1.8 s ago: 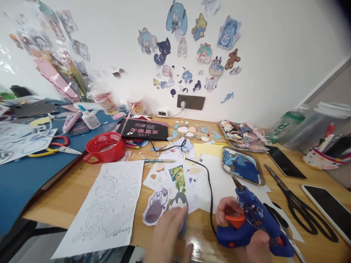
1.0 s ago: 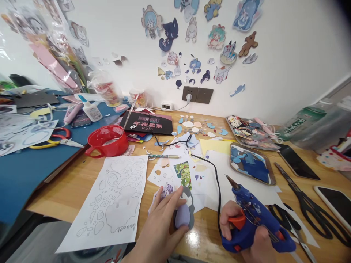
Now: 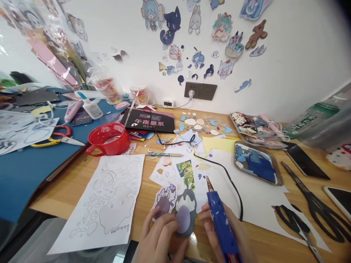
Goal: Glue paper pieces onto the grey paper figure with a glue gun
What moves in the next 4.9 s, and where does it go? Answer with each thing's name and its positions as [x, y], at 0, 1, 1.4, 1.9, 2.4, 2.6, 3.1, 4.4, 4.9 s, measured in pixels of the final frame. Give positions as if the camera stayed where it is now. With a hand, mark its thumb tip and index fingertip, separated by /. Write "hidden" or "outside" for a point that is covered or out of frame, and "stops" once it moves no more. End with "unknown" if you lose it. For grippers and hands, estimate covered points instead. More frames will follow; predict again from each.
blue hot glue gun: [220, 223] [211, 219] [226, 219] [229, 219] [218, 220] [217, 219] [216, 219] [217, 238] [217, 238]
left hand: [177, 232]/[179, 228] [180, 226]/[179, 232] [189, 223]/[185, 226] [179, 223]/[184, 228] [174, 225]/[180, 230] [174, 225]/[180, 230] [173, 224]/[181, 229] [174, 224]/[180, 230] [173, 222]/[177, 227]
right hand: [207, 222]/[205, 218] [202, 227]/[198, 212] [217, 219]/[215, 220] [224, 219]/[227, 227] [212, 221]/[224, 233] [211, 220]/[222, 232] [211, 221]/[221, 232] [210, 246]/[221, 243] [208, 242]/[220, 242]

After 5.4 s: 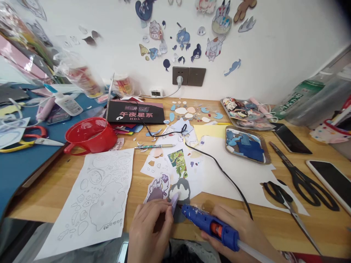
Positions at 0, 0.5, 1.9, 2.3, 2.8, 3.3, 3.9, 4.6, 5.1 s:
blue hot glue gun: [210, 225] [209, 229] [233, 226] [246, 224] [241, 222] [236, 223] [234, 221] [234, 217] [235, 222]
left hand: [170, 209]/[172, 212] [170, 208]/[171, 211] [170, 210]/[173, 212] [177, 214]/[180, 206] [178, 209]/[183, 200] [179, 207]/[183, 198] [178, 209]/[182, 201] [172, 224]/[179, 211] [169, 212]/[179, 210]
right hand: [204, 230]/[215, 229] [203, 235]/[214, 232] [224, 228]/[226, 217] [233, 226]/[235, 212] [230, 221]/[231, 213] [227, 223]/[227, 213] [224, 223]/[227, 212] [224, 217]/[224, 212] [224, 227]/[224, 220]

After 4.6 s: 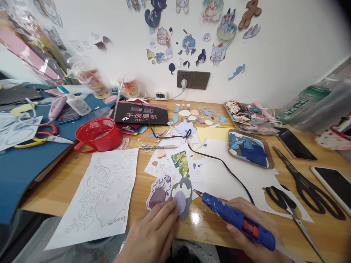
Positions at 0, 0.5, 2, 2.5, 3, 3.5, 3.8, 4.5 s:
blue hot glue gun: [236, 219] [236, 224] [213, 219] [213, 216] [217, 222] [213, 226] [214, 222] [239, 222]
left hand: [174, 223]/[181, 211] [171, 211]/[181, 210] [177, 203]/[180, 210] stops
right hand: [225, 218]/[226, 214] [225, 228]/[226, 222] [207, 227]/[221, 231] [206, 222]/[220, 227] [211, 229]/[223, 234] [206, 233]/[221, 237] [207, 227]/[222, 234] [229, 225]/[230, 220]

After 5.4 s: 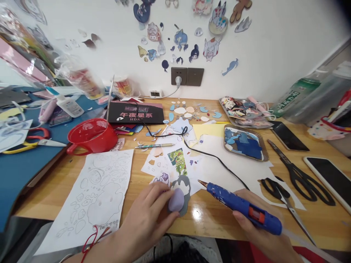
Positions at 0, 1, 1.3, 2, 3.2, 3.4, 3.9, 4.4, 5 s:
blue hot glue gun: [242, 207] [225, 193] [216, 188] [199, 183] [208, 187] [208, 189] [229, 182] [243, 182] [269, 179]
grey paper figure: [180, 194] [190, 208] [191, 210] [191, 210] [191, 211] [191, 211] [191, 209] [192, 210] [187, 197]
lavender oval paper piece: [177, 200] [183, 207] [185, 208] [186, 208] [186, 208] [186, 208] [186, 207] [186, 208] [183, 202]
left hand: [173, 211]/[177, 195] [176, 204]/[182, 201] [177, 205]/[181, 206] [176, 212]/[180, 218] [176, 212]/[179, 217] [177, 212]/[179, 216] [178, 212]/[184, 206] [178, 212]/[185, 207] [186, 207]/[176, 215]
right hand: [231, 207]/[231, 207] [221, 195]/[225, 202] [213, 190]/[212, 194] [196, 187]/[204, 188] [204, 195]/[216, 193] [205, 199]/[217, 196] [225, 187]/[223, 179] [236, 182]/[230, 178] [280, 175]/[256, 190]

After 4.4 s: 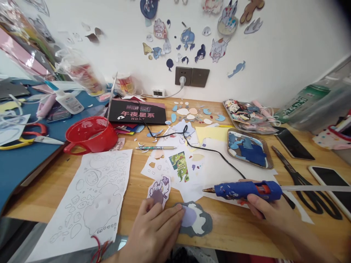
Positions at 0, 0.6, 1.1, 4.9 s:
blue hot glue gun: [248, 191] [279, 192] [269, 192] [288, 175]
grey paper figure: [194, 218] [189, 203] [188, 204] [185, 202]
lavender oval paper piece: [188, 216] [185, 209] stops
left hand: [180, 220]/[187, 215] [188, 216]/[177, 224] [183, 231]/[189, 228] [206, 117]/[208, 116]
right hand: [241, 191]/[234, 186] [292, 188]/[264, 201] [274, 179]/[259, 202] [286, 198]/[267, 167]

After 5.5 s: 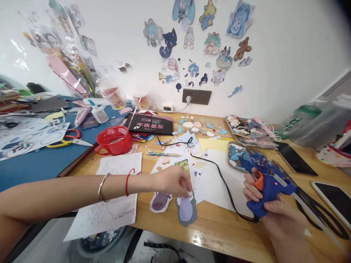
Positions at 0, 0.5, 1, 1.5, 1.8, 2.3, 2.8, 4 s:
blue hot glue gun: [270, 183] [272, 182] [268, 180] [269, 184] [269, 182] [271, 187] [269, 187] [226, 214]
tiny pale paper piece: [190, 194] hidden hidden hidden hidden hidden hidden [181, 192]
left hand: [187, 198]/[190, 196] [183, 217]/[187, 207] [187, 215]/[189, 213] [182, 223]/[189, 219] [176, 230]/[184, 227] [178, 212]/[183, 208] [179, 214]/[183, 211] [182, 190]/[183, 203]
right hand: [267, 199]/[258, 171] [267, 200]/[259, 171] [265, 201]/[257, 173] [265, 202]/[255, 171] [265, 202]/[254, 173] [267, 204]/[258, 186] [266, 203]/[258, 187] [213, 216]/[218, 222]

